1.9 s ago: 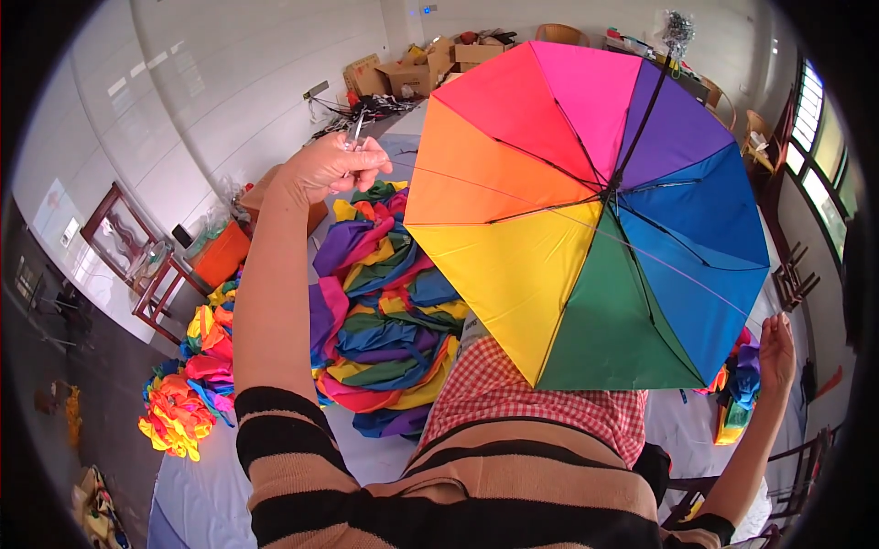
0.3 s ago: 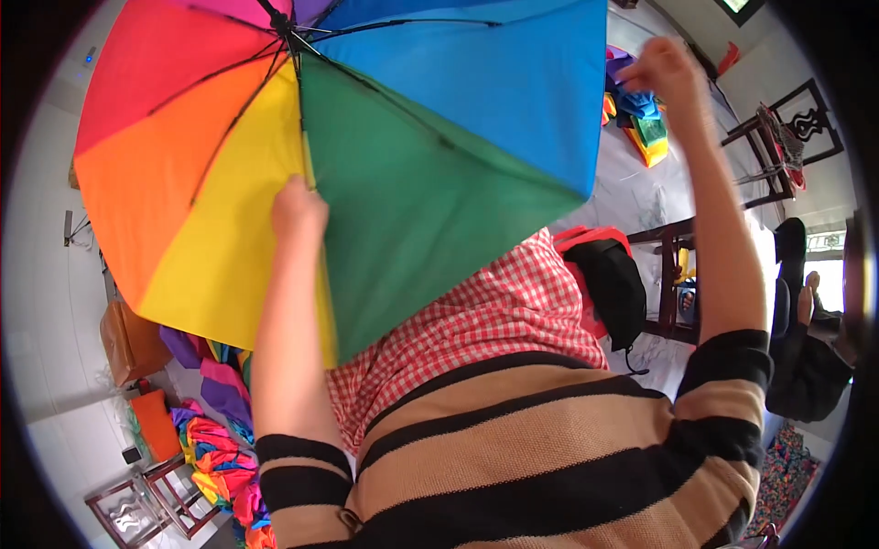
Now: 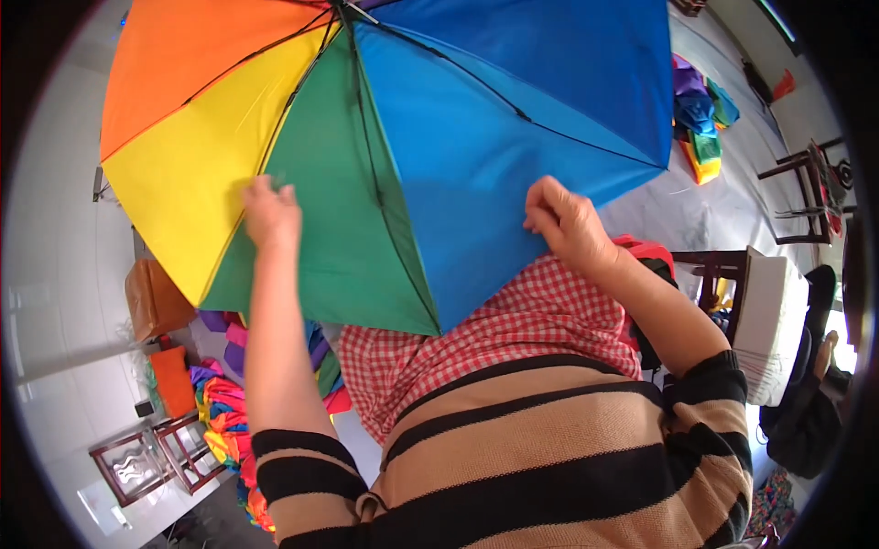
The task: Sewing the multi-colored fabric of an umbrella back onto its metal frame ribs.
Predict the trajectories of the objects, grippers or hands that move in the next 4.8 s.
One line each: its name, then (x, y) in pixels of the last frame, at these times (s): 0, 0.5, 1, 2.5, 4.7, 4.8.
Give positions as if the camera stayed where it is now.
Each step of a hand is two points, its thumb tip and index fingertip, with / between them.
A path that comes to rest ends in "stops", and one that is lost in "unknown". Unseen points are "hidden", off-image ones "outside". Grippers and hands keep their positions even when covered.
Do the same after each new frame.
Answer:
rainbow umbrella: (385, 130) (386, 117) (397, 118) (386, 80) (349, 108) (348, 106)
small metal thread snips: (279, 184) (416, 198) (392, 213) (352, 128) (349, 113) (347, 116)
sewing needle with purple thread: (527, 224) (462, 169) (428, 163) (370, 91) (635, 53) (465, 78)
left hand: (283, 182)/(269, 184) (424, 201)/(406, 194) (409, 202)/(402, 201) (378, 122)/(369, 125) (374, 106)/(357, 101) (365, 107)/(354, 104)
right hand: (535, 206)/(538, 207) (467, 170)/(472, 171) (433, 164)/(438, 165) (393, 108)/(387, 95) (636, 32)/(635, 37) (476, 79)/(476, 77)

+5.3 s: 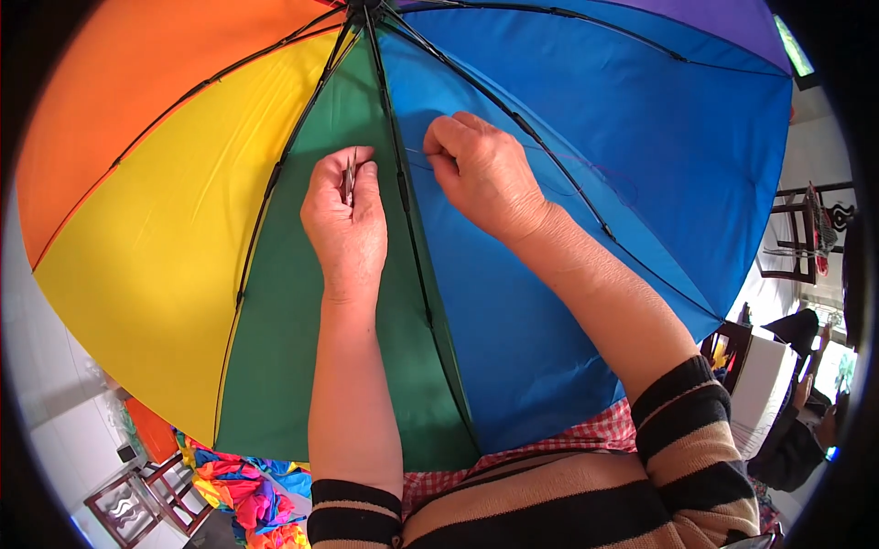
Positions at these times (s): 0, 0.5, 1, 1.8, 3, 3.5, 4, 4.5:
rainbow umbrella: (398, 199) (405, 206) (409, 207) (417, 204) (401, 209) (406, 200) (414, 169) (404, 167)
small metal thread snips: (350, 181) (364, 173) (345, 164) (316, 178) (376, 165) (392, 173) (408, 149) (330, 106)
sewing needle with purple thread: (416, 152) (392, 156) (386, 161) (373, 166) (413, 157) (686, 106) hidden (405, 102)
left hand: (368, 163)/(368, 156) (375, 157)/(378, 149) (370, 166)/(368, 169) (351, 173)/(348, 178) (398, 165)/(398, 161) (421, 176)/(422, 134) (425, 153)/(416, 130) (384, 109)/(382, 113)
right hand: (442, 150)/(442, 148) (426, 151)/(422, 148) (436, 164)/(433, 161) (447, 189)/(454, 183) (459, 160)/(455, 156) (740, 117)/(722, 91) unknown

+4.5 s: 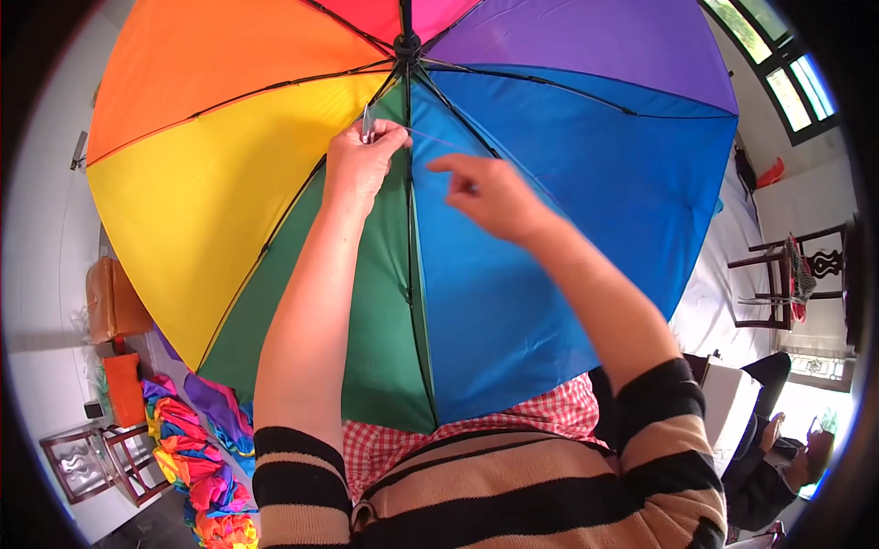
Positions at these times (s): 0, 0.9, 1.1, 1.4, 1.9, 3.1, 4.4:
rainbow umbrella: (409, 178) (404, 199) (404, 195) (412, 197) (407, 206) (416, 277) (413, 297)
small metal thread snips: (367, 126) (375, 135) (398, 158) (418, 162) (410, 149) (386, 272) (378, 289)
sewing needle with purple thread: (418, 133) (634, 116) (728, 165) (723, 186) (782, 192) (450, 319) (421, 295)
left hand: (403, 136)/(401, 138) (394, 148)/(389, 152) (409, 160)/(403, 160) (418, 168)/(413, 164) (399, 168)/(398, 162) (414, 285)/(408, 287) (408, 286)/(413, 288)
right hand: (453, 198)/(440, 183) (657, 135)/(652, 112) (750, 181)/(744, 168) (749, 202)/(743, 198) (800, 212)/(793, 205) (462, 316)/(461, 315) (431, 285)/(430, 282)

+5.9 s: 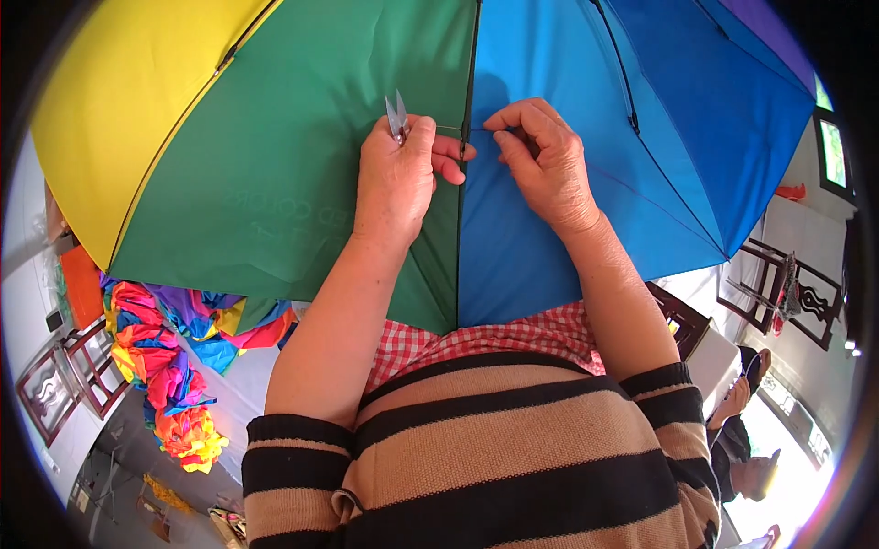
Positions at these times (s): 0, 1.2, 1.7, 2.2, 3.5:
rainbow umbrella: (426, 144) (433, 116) (446, 108) (432, 126) (437, 129)
small metal thread snips: (397, 119) (408, 123) (393, 121) (379, 131) (382, 124)
sewing needle with purple thread: (448, 129) (777, 201) (762, 211) (470, 123) (434, 132)
left hand: (427, 114)/(435, 129) (463, 137)/(444, 120) (441, 135)/(434, 124) (433, 134)/(435, 125) (415, 122)/(421, 135)
right hand: (506, 132)/(498, 125) (793, 219)/(792, 199) (771, 206)/(771, 195) (494, 129)/(499, 124) (479, 180)/(492, 143)

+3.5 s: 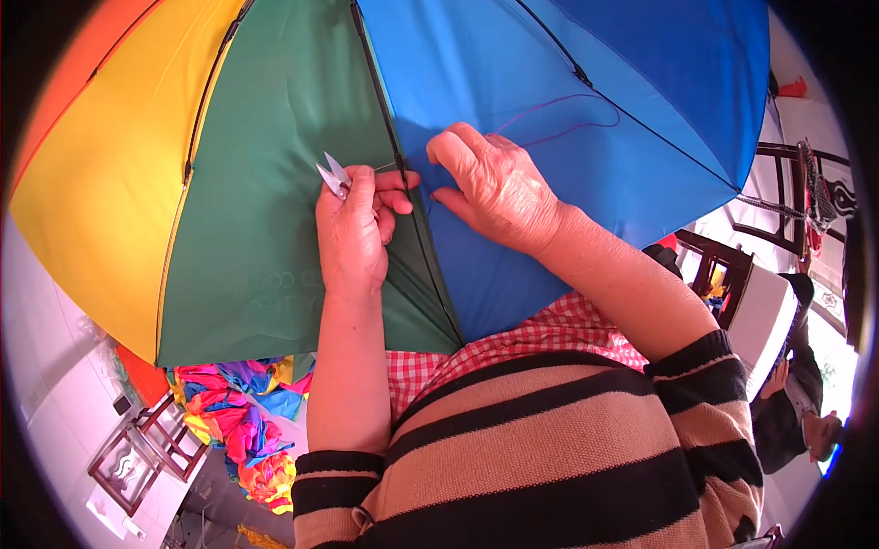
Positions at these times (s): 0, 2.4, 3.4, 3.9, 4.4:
rainbow umbrella: (387, 162) (374, 132) (386, 141) (388, 141) (391, 125)
small metal thread snips: (335, 177) (389, 150) (415, 147) (386, 149) (402, 127)
sewing needle with purple thread: (385, 166) hidden (745, 12) hidden hidden
left hand: (363, 164)/(376, 173) (398, 141)/(392, 136) (414, 148)/(405, 147) (384, 168)/(375, 154) (396, 148)/(389, 132)

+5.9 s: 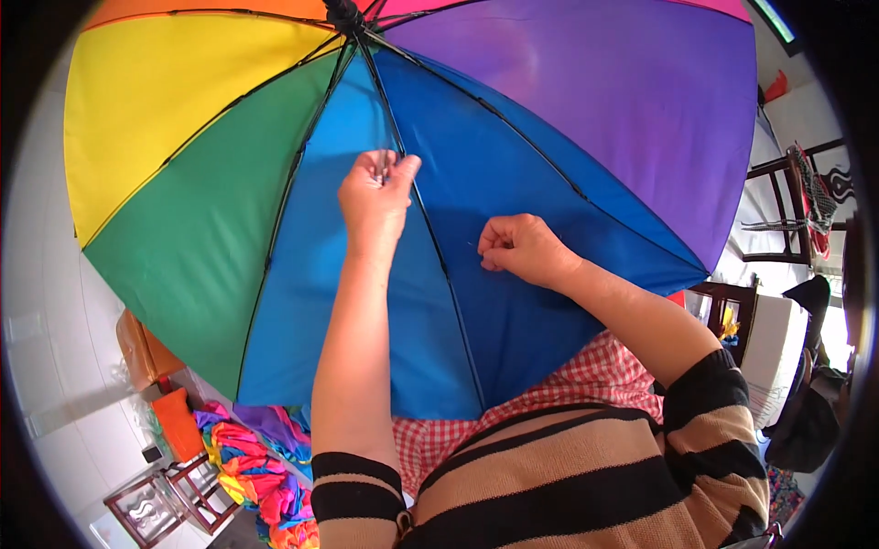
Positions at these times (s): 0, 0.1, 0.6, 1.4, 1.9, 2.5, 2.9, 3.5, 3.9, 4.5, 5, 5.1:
small metal thread snips: (382, 169) (396, 166) (380, 170) (376, 161) (341, 166) (377, 183) (390, 167) (372, 166) (376, 163) (347, 168) stops
sewing needle with purple thread: (474, 247) (475, 232) (410, 127) (394, 138) (385, 148) (546, 54) (739, 114) (415, 140) (411, 146) (386, 153) stops
left hand: (410, 163)/(401, 170) (419, 160)/(405, 167) (412, 168)/(399, 173) (386, 148)/(385, 144) (371, 158)/(369, 160) (415, 164)/(380, 146) (411, 159)/(382, 144) (381, 154)/(379, 145) (383, 153)/(381, 144) (370, 162)/(368, 164) (375, 161)/(373, 164) (377, 161)/(375, 163)
right hand: (490, 250)/(490, 249) (482, 229)/(482, 230) (432, 128)/(433, 126) (416, 144)/(416, 141) (422, 134)/(416, 130) (608, 72)/(595, 58) (758, 123)/(750, 108) (436, 138)/(436, 134) (431, 147)/(430, 142) (436, 154)/(435, 148) stops

